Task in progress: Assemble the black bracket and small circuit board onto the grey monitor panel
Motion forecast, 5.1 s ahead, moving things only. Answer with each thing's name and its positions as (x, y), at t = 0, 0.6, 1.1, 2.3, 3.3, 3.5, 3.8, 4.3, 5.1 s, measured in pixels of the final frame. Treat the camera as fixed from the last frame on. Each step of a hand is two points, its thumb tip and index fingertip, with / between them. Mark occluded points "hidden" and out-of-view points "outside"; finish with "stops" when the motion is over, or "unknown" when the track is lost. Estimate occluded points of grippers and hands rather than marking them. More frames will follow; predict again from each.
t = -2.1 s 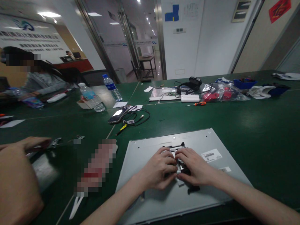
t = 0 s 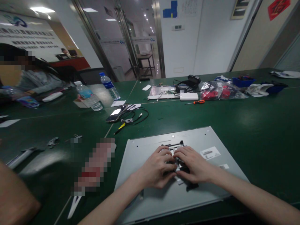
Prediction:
small green circuit board: hidden (177, 166) (177, 166) hidden (178, 166) (178, 166) (178, 167) (175, 166) (170, 167)
left hand: (176, 175)/(178, 172) (177, 174)/(178, 172) (176, 173)/(176, 172) (176, 173)/(178, 172) (176, 173)/(179, 171) (176, 173)/(178, 171) (176, 173)/(179, 171) (174, 170)/(177, 168) (182, 188)/(186, 178)
right hand: (178, 173)/(174, 163) (177, 174)/(175, 163) (178, 176)/(174, 163) (179, 173)/(174, 161) (178, 173)/(173, 159) (179, 174)/(172, 158) (179, 175)/(172, 157) (177, 172)/(175, 164) (178, 168)/(174, 164)

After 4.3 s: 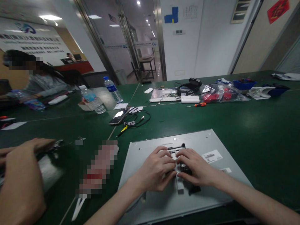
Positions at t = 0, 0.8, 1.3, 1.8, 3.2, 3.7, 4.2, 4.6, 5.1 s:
left hand: (177, 172)/(180, 171) (185, 191)/(188, 181) (191, 193)/(195, 188) (193, 196)/(197, 193) (193, 198)/(185, 180) (193, 200)/(184, 180) (192, 203)/(184, 177) (192, 202)/(183, 179) (194, 204)/(186, 178)
right hand: (180, 175)/(177, 167) (181, 171)/(177, 167) (179, 167)/(176, 166) (179, 170)/(175, 165) (180, 164)/(172, 166) (181, 164)/(173, 164) (181, 169)/(172, 165) stops

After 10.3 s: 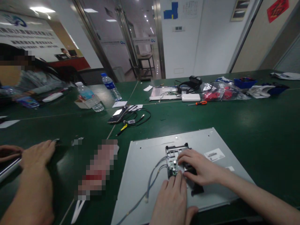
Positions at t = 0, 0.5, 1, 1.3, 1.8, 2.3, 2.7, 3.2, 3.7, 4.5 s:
left hand: (196, 207)/(186, 181) (194, 204)/(185, 180) (194, 203)/(186, 179) (193, 202)/(186, 178) (195, 203)/(186, 178) (194, 202)/(187, 178) (194, 206)/(188, 179) (192, 203)/(186, 179) (195, 195)/(189, 179) (195, 195)/(189, 177)
right hand: (187, 175)/(179, 167) (185, 171)/(177, 165) (183, 168)/(179, 168) (183, 168)/(177, 166) (183, 167)/(177, 165) (184, 169)/(179, 168) (185, 173)/(179, 166) (186, 174)/(180, 166) (187, 176)/(180, 166) (187, 172)/(178, 165)

